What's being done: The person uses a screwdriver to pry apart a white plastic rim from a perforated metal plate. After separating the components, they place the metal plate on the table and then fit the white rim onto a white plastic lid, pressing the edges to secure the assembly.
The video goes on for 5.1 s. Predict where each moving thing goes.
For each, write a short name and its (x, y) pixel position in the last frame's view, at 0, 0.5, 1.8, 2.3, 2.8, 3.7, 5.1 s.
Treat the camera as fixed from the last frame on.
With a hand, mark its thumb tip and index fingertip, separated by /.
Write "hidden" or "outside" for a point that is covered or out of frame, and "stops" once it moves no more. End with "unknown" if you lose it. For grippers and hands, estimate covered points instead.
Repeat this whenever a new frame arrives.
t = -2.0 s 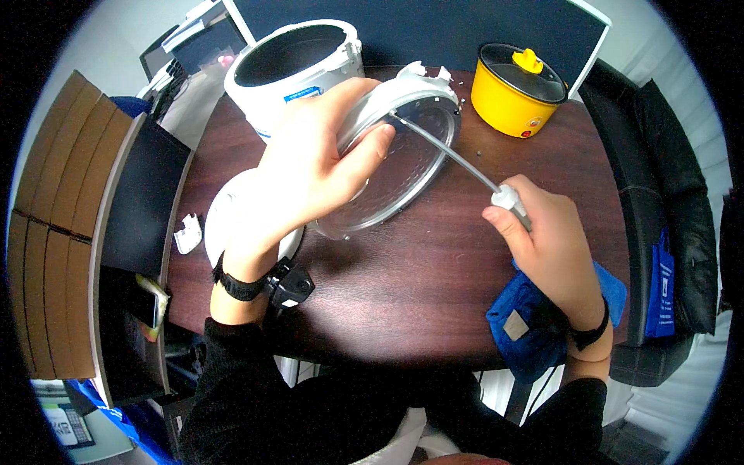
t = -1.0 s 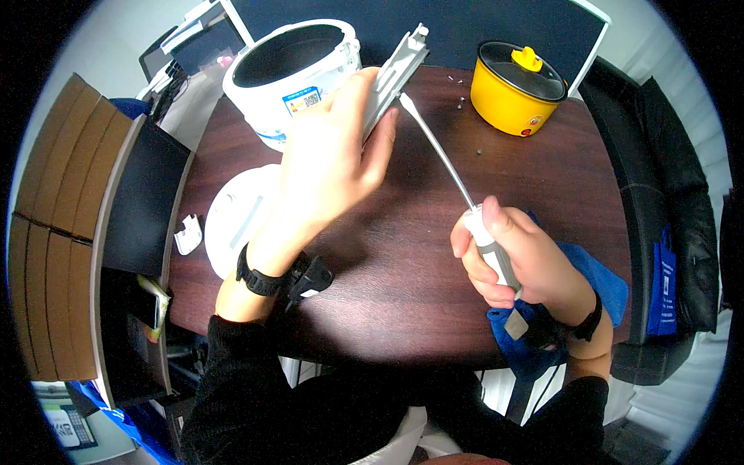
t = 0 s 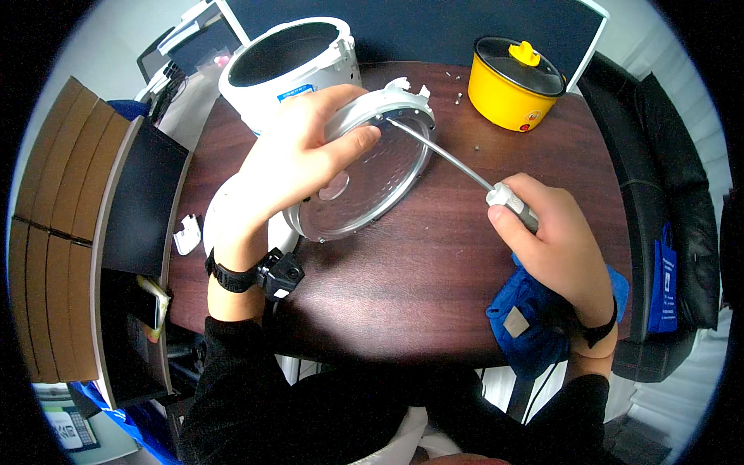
perforated metal plate with white rim: (363, 163) (364, 163) (386, 155) (398, 171) (417, 181) (392, 164) (378, 133)
screwdriver with gray and white handle: (477, 178) (471, 179) (481, 165) (499, 116) (499, 113) (515, 144) (489, 180)
left hand: (373, 136)/(361, 107) (378, 140)/(368, 112) (392, 122)/(388, 96) (407, 115)/(400, 108) (401, 108)/(415, 125) (386, 149)/(383, 138) (384, 138)/(373, 113)
right hand: (491, 208)/(501, 210) (484, 207)/(494, 205) (492, 186)/(487, 211) (497, 159)/(504, 148) (492, 159)/(509, 131) (533, 181)/(537, 150) (513, 203)/(498, 210)

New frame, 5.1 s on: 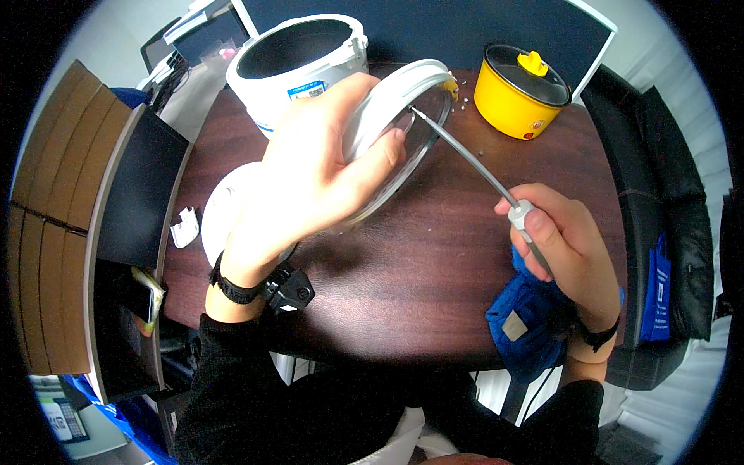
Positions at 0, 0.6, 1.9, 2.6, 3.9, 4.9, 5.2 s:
perforated metal plate with white rim: (393, 134) (388, 128) (381, 167) (388, 158) (398, 112) (399, 136) (400, 117)
screwdriver with gray and white handle: (498, 186) (491, 179) (501, 173) (503, 181) (488, 182) (486, 184) (476, 187)
left hand: (400, 139)/(388, 113) (404, 121)/(387, 94) (400, 142)/(396, 128) (404, 148)/(390, 126) (402, 113)/(391, 89) (399, 124)/(393, 110) (399, 116)/(388, 103)
right hand: (520, 209)/(504, 216) (510, 195)/(489, 204) (512, 212)/(527, 177) (514, 218)/(525, 183) (502, 202)/(475, 210) (489, 215)/(477, 208) (485, 208)/(462, 214)

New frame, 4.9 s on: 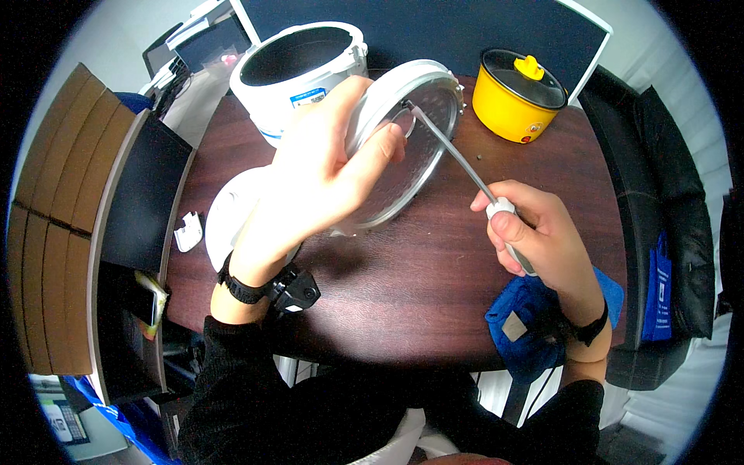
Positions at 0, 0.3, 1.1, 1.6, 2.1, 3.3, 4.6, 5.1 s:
perforated metal plate with white rim: (398, 142) (398, 124) (397, 144) (399, 130) (392, 128) (403, 157) (393, 110) (397, 135)
screwdriver with gray and white handle: (482, 187) (473, 191) (506, 175) (505, 176) (488, 180) (495, 182) (482, 194) (484, 181)
left hand: (398, 131)/(391, 118) (397, 123)/(387, 110) (414, 143)/(412, 110) (411, 145)/(401, 112) (400, 138)/(392, 114) (399, 139)/(399, 114) (396, 124)/(381, 86) (398, 123)/(391, 99)
right hand: (485, 217)/(474, 210) (481, 211)/(459, 217) (515, 214)/(538, 188) (512, 217)/(538, 199) (498, 208)/(497, 227) (519, 218)/(519, 193) (507, 206)/(469, 232) (496, 214)/(495, 206)

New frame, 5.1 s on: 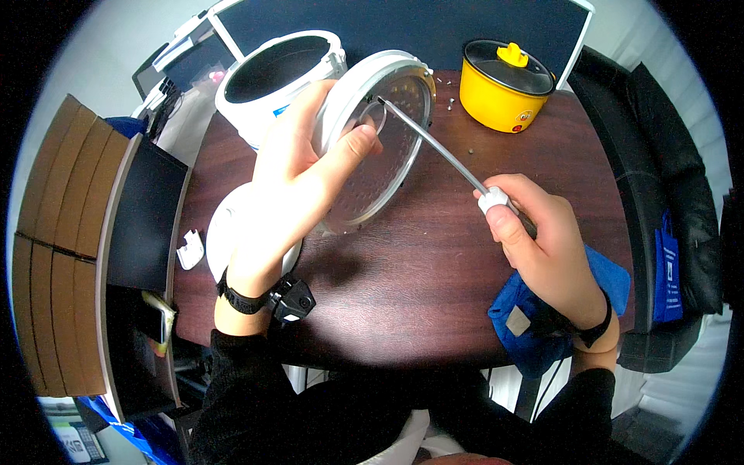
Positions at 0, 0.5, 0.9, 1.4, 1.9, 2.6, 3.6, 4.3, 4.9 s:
perforated metal plate with white rim: (374, 139) (373, 142) (365, 107) (372, 134) (380, 138) (378, 157) (376, 153) (374, 152) (371, 156)
screwdriver with gray and white handle: (470, 177) (469, 178) (450, 196) (467, 176) (462, 188) (476, 169) (483, 163) (469, 174) (471, 175)
left hand: (373, 127)/(366, 104) (370, 146)/(363, 114) (371, 129)/(355, 93) (377, 134)/(361, 105) (379, 140)/(368, 113) (382, 147)/(371, 128) (386, 147)/(375, 124) (379, 149)/(365, 128) (378, 148)/(365, 119)
right hand: (484, 210)/(484, 201) (481, 213)/(483, 188) (474, 211)/(441, 233) (481, 210)/(474, 199) (481, 211)/(459, 220) (486, 206)/(495, 178) (499, 202)/(515, 165) (483, 204)/(486, 195) (483, 196)/(479, 201)

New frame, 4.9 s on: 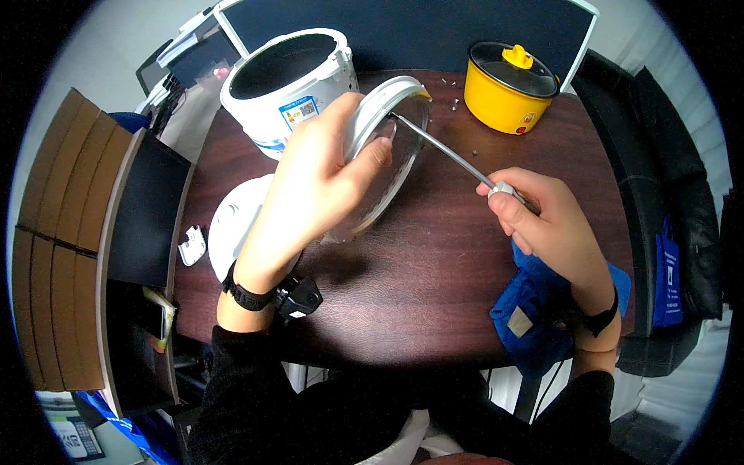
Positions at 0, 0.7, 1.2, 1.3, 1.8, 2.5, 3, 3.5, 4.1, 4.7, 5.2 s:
perforated metal plate with white rim: (378, 153) (375, 179) (378, 183) (379, 183) (375, 184) (369, 162) (390, 125) (382, 102) (377, 88) (393, 140) (393, 127)
screwdriver with gray and white handle: (477, 174) (480, 172) (486, 175) (489, 176) (493, 173) (469, 180) (471, 178) (462, 195) (471, 188) (480, 166) (466, 185)
left hand: (385, 145)/(372, 117) (388, 157)/(392, 138) (387, 165)/(392, 144) (390, 164)/(394, 146) (390, 168)/(390, 155) (374, 149)/(367, 120) (389, 132)/(379, 104) (382, 124)/(369, 91) (381, 120)/(365, 83) (391, 129)/(391, 110) (390, 131)/(384, 104)
right hand: (488, 196)/(484, 201) (492, 206)/(508, 183) (496, 210)/(514, 180) (500, 211)/(518, 178) (505, 212)/(521, 171) (478, 201)/(479, 215) (479, 203)/(475, 216) (489, 203)/(454, 246) (503, 176)/(465, 234) (483, 198)/(492, 190) (472, 212)/(469, 230)

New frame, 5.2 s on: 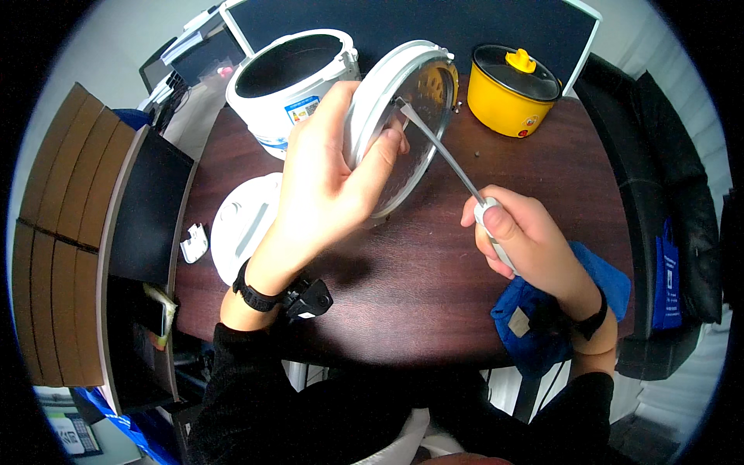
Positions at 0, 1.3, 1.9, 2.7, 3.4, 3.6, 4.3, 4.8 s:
perforated metal plate with white rim: (399, 128) (377, 175) (381, 180) (380, 181) (390, 173) (390, 163) (427, 142) (415, 145)
screwdriver with gray and white handle: (470, 186) (487, 173) (485, 176) (489, 170) (490, 173) (484, 170) (481, 184) (495, 167)
left hand: (396, 132)/(390, 105) (395, 155)/(387, 137) (399, 162)/(396, 144) (399, 158)/(394, 125) (398, 156)/(387, 102) (393, 153)/(385, 91) (404, 147)/(400, 66) (407, 118)/(411, 81)
right hand: (475, 212)/(472, 231) (496, 210)/(518, 176) (496, 212)/(517, 181) (499, 209)/(521, 172) (496, 210)/(519, 178) (491, 206)/(509, 185) (485, 219)/(497, 226) (507, 197)/(521, 214)

